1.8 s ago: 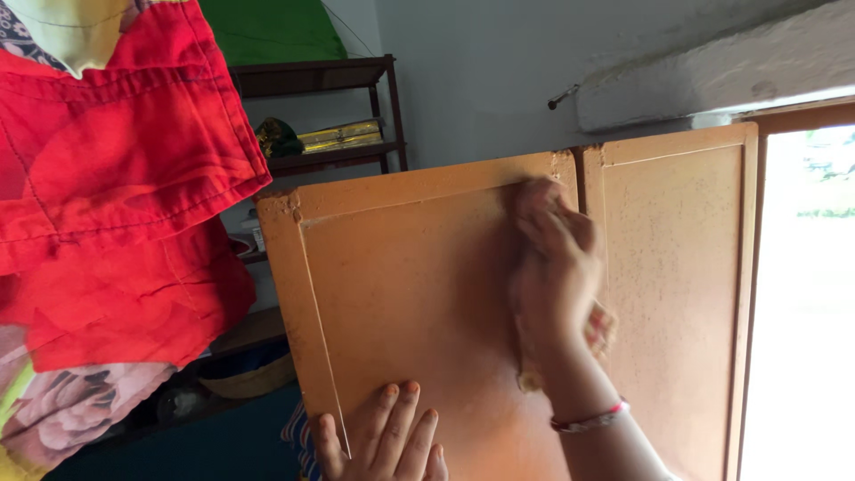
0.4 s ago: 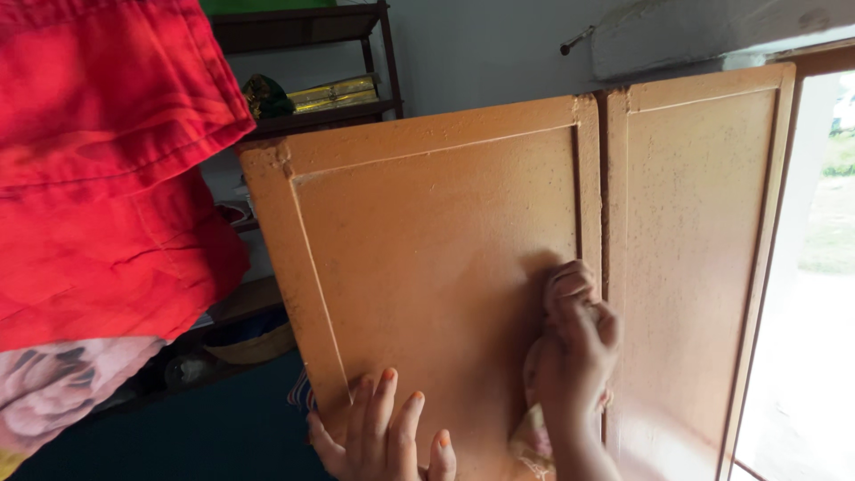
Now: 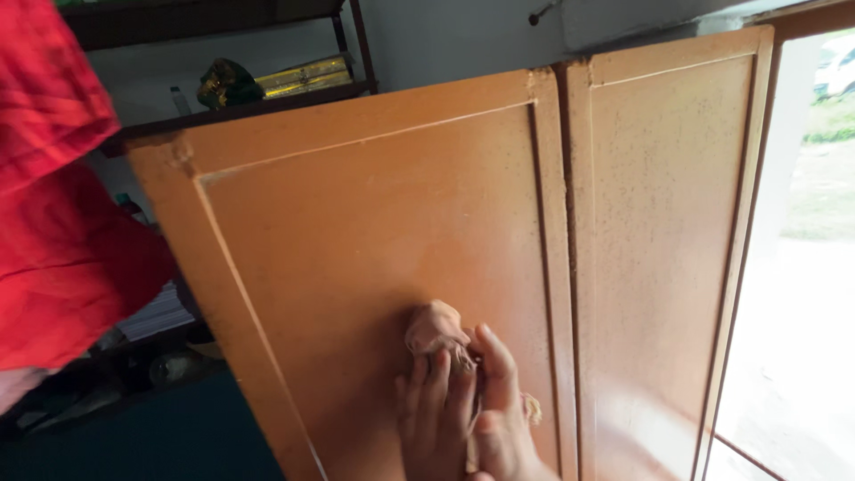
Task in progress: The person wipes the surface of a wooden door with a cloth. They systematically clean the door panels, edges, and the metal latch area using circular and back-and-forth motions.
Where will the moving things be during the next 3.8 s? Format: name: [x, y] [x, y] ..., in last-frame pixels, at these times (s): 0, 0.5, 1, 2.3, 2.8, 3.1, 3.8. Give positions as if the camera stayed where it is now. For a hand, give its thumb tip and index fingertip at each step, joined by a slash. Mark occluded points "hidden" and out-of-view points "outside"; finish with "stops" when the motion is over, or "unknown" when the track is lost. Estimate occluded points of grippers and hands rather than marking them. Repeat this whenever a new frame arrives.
pink and beige cloth: [452, 361] [450, 298] [445, 322] [352, 393] [346, 331] [360, 362] [363, 410]
left hand: [492, 414]/[460, 362] [456, 290]/[442, 250] [453, 305]/[440, 275] [360, 368]/[341, 341] [345, 283]/[316, 244] [361, 317]/[334, 282] [351, 355]/[327, 317]
right hand: [483, 408]/[479, 326] [524, 329]/[518, 298] [504, 337]/[490, 310] [393, 213]/[409, 121] [390, 141]/[421, 82] [393, 149]/[429, 63] [395, 160]/[426, 69]

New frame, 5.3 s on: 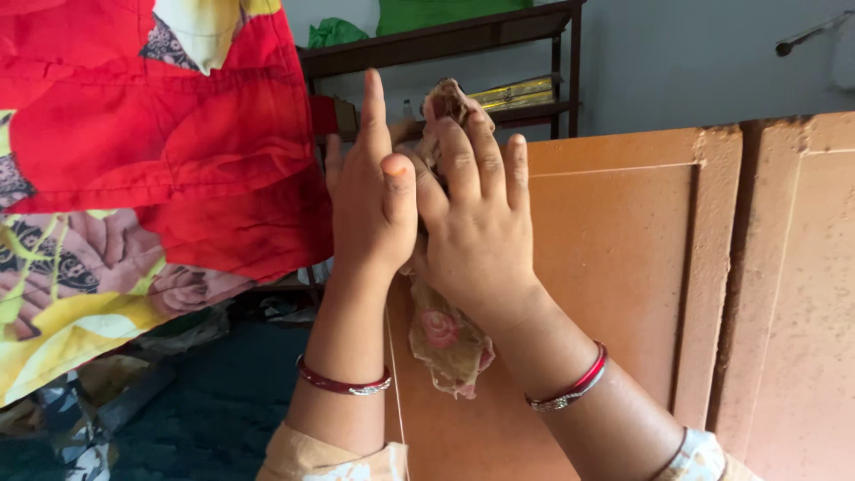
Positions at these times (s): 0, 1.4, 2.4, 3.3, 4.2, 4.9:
pink and beige cloth: [448, 247] [669, 252] [667, 271] [655, 400] [646, 427] [608, 415]
left hand: [398, 173]/[363, 76] [519, 301]/[494, 248] [542, 347]/[518, 295] [575, 398]/[565, 348] [575, 410]/[575, 363] [564, 429]/[560, 384]
right hand: [408, 200]/[409, 140] [685, 203]/[686, 147] [681, 237]/[675, 194] [654, 377]/[655, 356] [647, 412]/[650, 388] [601, 402]/[600, 378]

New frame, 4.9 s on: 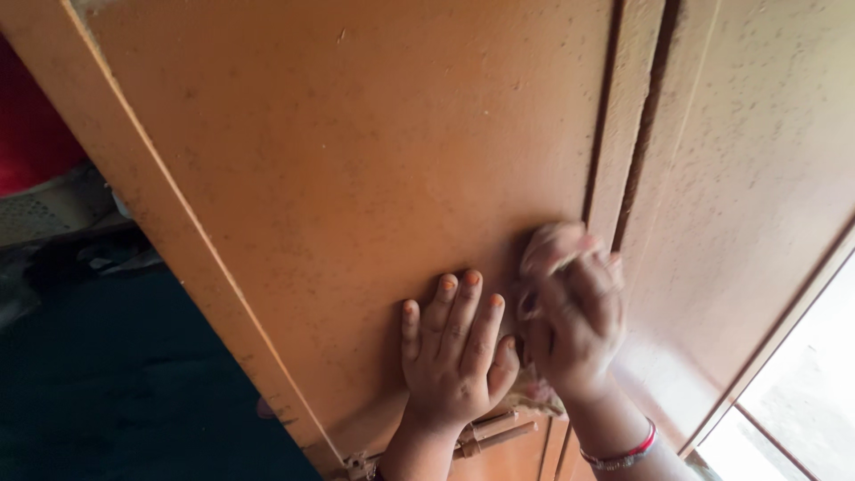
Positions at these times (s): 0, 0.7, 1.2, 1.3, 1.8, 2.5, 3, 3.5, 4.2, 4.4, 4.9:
pink and beige cloth: [548, 307] [515, 309] [511, 315] [509, 318] [502, 320] [502, 322] [521, 327] [511, 321] [468, 344] [419, 371] [387, 387]
left hand: [504, 338]/[492, 289] [498, 367]/[471, 305] [503, 379]/[470, 311] [504, 377]/[472, 311] [497, 359]/[462, 289] [480, 339]/[424, 288] [461, 370]/[430, 326] [385, 395]/[368, 366] [322, 425]/[250, 427] [289, 393]/[277, 369] [198, 421]/[286, 333]
right hand: [537, 295]/[534, 269] [500, 298]/[496, 275] [503, 307]/[495, 286] [502, 310]/[498, 292] [487, 313]/[483, 280] [497, 285]/[477, 264] [512, 292]/[495, 275] [502, 286]/[480, 269] [457, 303]/[432, 281] [389, 360]/[374, 347] [344, 356]/[309, 353]

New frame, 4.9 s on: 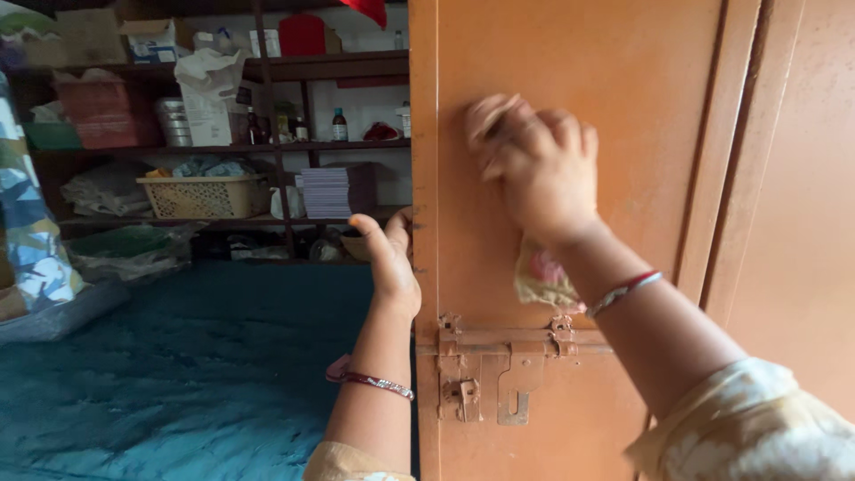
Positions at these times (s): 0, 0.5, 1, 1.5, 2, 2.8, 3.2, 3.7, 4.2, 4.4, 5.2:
pink and beige cloth: [524, 200] [553, 253] [574, 286] [536, 279] [582, 177] [471, 197] [626, 214] [647, 297] [689, 346] [707, 296] [722, 192]
left hand: [353, 221]/[425, 205] [389, 229]/[422, 202] [436, 210]/[416, 207] [436, 210]/[420, 204] [430, 209]/[419, 207] [415, 235]/[420, 203] [419, 227]/[420, 204] [416, 223]/[413, 219] [423, 228]/[410, 225] [423, 229]/[416, 230] [428, 244]/[413, 230]
right hand: [497, 161]/[479, 134] [518, 241]/[502, 231] [563, 295]/[540, 281] [540, 302]/[518, 288] [590, 133]/[576, 108] [448, 184]/[444, 166] [627, 185]/[617, 154] [641, 299]/[622, 278] [677, 329]/[675, 315] [702, 281]/[693, 254] [726, 174]/[722, 133]

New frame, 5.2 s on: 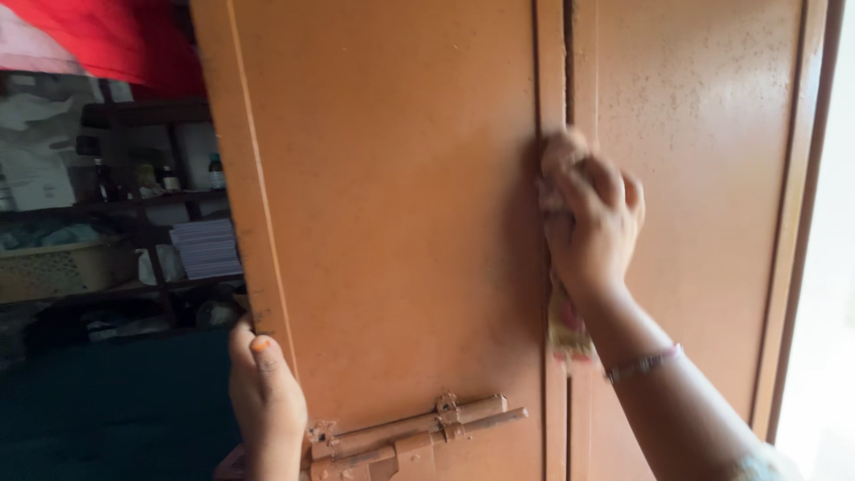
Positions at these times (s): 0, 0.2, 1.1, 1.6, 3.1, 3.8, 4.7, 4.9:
pink and beige cloth: [565, 234] [561, 269] [552, 378] [539, 428] [464, 466] [517, 451] [526, 444] outside
brown metal sliding latch bolt: [421, 441] [421, 441] [421, 441] [401, 406] stops
left hand: [260, 339]/[257, 311] [262, 335]/[260, 317] [280, 289]/[255, 284] [463, 408]/[442, 367] [452, 428]/[443, 380] [463, 439]/[438, 380] [470, 429]/[440, 375] [468, 425]/[439, 374]
right hand: [566, 215]/[555, 178] [557, 243]/[548, 210] [543, 355]/[534, 331] [531, 413]/[524, 390] [447, 456]/[450, 422] [503, 459]/[503, 420] [522, 457]/[519, 407] outside/[520, 474]

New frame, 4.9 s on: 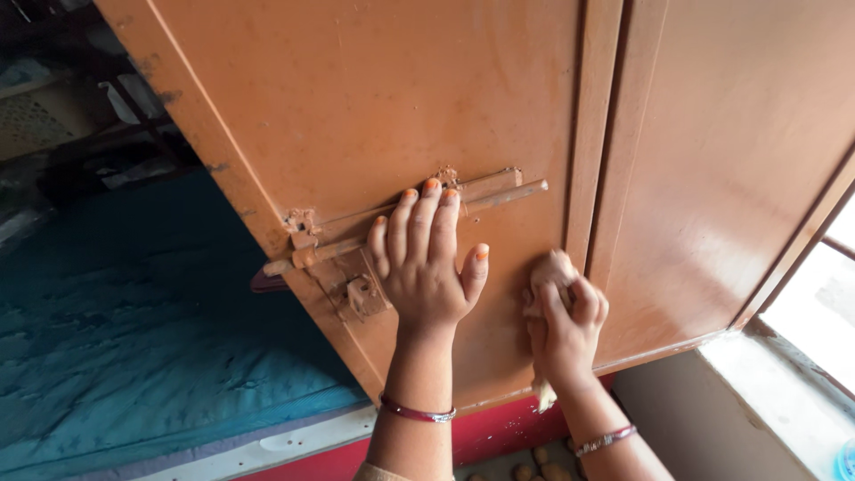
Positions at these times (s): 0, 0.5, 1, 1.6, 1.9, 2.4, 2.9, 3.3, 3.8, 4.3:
pink and beige cloth: [548, 307] [580, 301] [590, 248] [577, 215] [572, 265] [580, 225] [583, 214] [564, 295] [570, 251] [556, 252]
brown metal sliding latch bolt: [407, 226] [402, 292] [410, 314] [416, 214] [417, 214] [413, 209] [419, 217] [407, 229] [415, 218] [419, 199]
left hand: [481, 241]/[448, 190] [478, 302]/[446, 254] [477, 311]/[456, 272] [482, 226]/[463, 182] [483, 233]/[463, 193] [483, 231]/[461, 192] [481, 234]/[461, 196] [475, 233]/[455, 205] [482, 252]/[465, 209] [484, 338]/[478, 299]
right hand: [543, 311]/[541, 283] [567, 307]/[571, 276] [570, 267]/[588, 235] [577, 210]/[583, 173] [565, 258]/[566, 226] [573, 221]/[574, 186] [573, 211]/[575, 177] [558, 286]/[556, 275] [563, 248]/[564, 219] [543, 249]/[544, 219]

